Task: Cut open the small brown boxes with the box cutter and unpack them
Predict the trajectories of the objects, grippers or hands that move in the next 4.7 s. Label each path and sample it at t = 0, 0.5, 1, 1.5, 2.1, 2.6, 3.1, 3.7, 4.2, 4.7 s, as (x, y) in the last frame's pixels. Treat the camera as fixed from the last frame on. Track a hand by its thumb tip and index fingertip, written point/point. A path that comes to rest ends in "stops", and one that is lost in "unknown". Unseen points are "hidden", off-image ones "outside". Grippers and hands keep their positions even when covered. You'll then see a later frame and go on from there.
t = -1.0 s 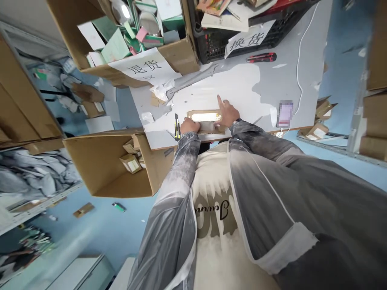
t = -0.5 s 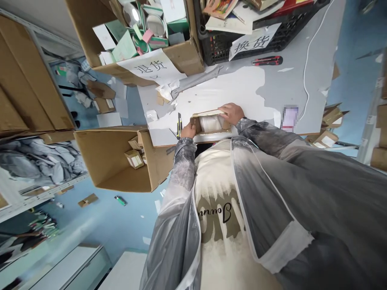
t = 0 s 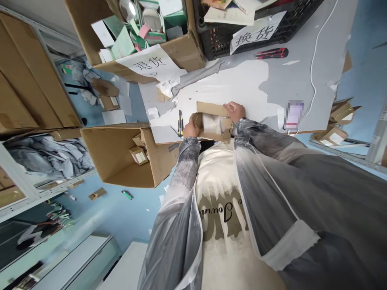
small brown box with torn flaps: (212, 122) (213, 121) (213, 122) (210, 124) (214, 118) (220, 115) (215, 115) stops
small pink and yellow book: hidden hidden hidden hidden (211, 117) (203, 121) (224, 129) (252, 154) (269, 135) (262, 138)
white foam wrapping sheet: (212, 123) (216, 124) (211, 120) (207, 120) (203, 118) (180, 130) (202, 123) (264, 137) (287, 144) (258, 113)
left hand: (195, 123)/(191, 116) (215, 129)/(218, 123) (221, 129)/(217, 120) (215, 121)/(199, 119) (210, 118)/(205, 115) (185, 122)/(186, 117) (207, 124)/(217, 120) (252, 161)/(250, 149) (284, 139)/(268, 132) (275, 142)/(259, 134)
right hand: (220, 102)/(225, 110) (220, 106)/(225, 111) (221, 106)/(225, 110) (220, 108)/(222, 112) (223, 103)/(225, 107) (224, 101)/(219, 97) (235, 137)/(235, 131) (258, 165)/(267, 162) (330, 137)/(317, 139) (293, 96)/(277, 105)

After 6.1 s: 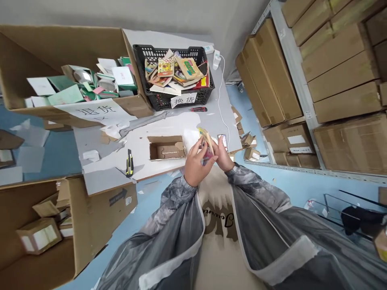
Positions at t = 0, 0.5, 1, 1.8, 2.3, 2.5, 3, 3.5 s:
small pink and yellow book: (207, 143) (205, 149) (201, 148) (162, 77) (165, 68) stops
white foam wrapping sheet: (192, 140) (192, 140) (192, 140) (192, 140) (192, 140) (192, 140) (209, 146) (209, 154)
left hand: (215, 156)/(208, 143) (203, 149)/(203, 144) (186, 147)/(196, 153) (149, 86)/(165, 92) (208, 162)/(204, 167) unknown

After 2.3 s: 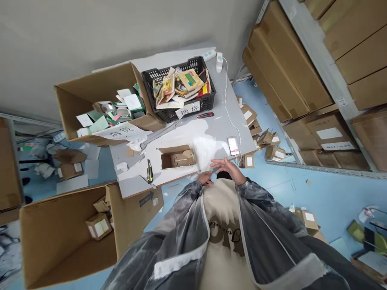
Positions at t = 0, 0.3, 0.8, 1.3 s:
white foam wrapping sheet: (205, 150) (205, 150) (219, 149) (218, 159)
right hand: (224, 156)/(210, 163) (231, 154)/(217, 161) (247, 145)/(238, 150) (239, 152)/(230, 146)

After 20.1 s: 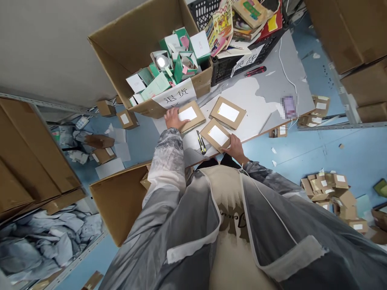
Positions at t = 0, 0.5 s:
small brown box with white label: (189, 116) (183, 125)
left hand: (191, 118)/(178, 108) (182, 127)/(171, 127)

